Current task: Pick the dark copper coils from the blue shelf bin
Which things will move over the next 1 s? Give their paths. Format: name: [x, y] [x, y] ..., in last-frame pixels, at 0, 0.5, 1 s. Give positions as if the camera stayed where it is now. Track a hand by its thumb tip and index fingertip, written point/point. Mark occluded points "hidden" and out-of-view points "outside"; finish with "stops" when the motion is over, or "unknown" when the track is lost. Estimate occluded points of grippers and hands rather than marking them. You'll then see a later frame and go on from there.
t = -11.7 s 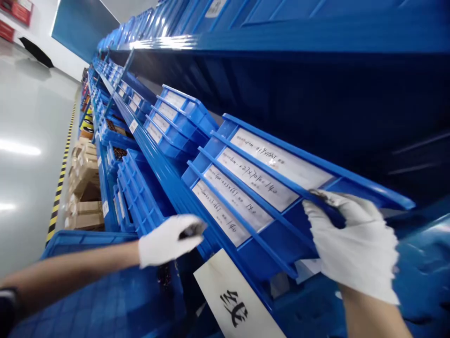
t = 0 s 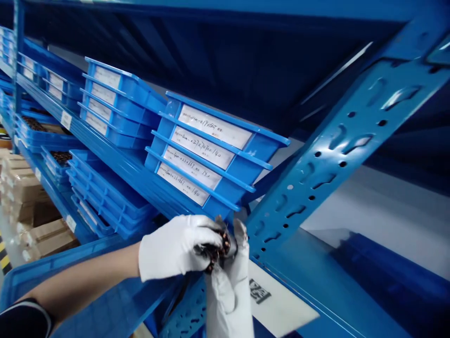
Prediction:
bunch of dark copper coils: [214, 249] [211, 326] [187, 321]
left hand: [212, 260]/[223, 252] [207, 336]/[214, 322] [188, 329]/[196, 314]
right hand: [224, 244]/[225, 219] [226, 298]/[214, 286] [202, 297]/[193, 283]

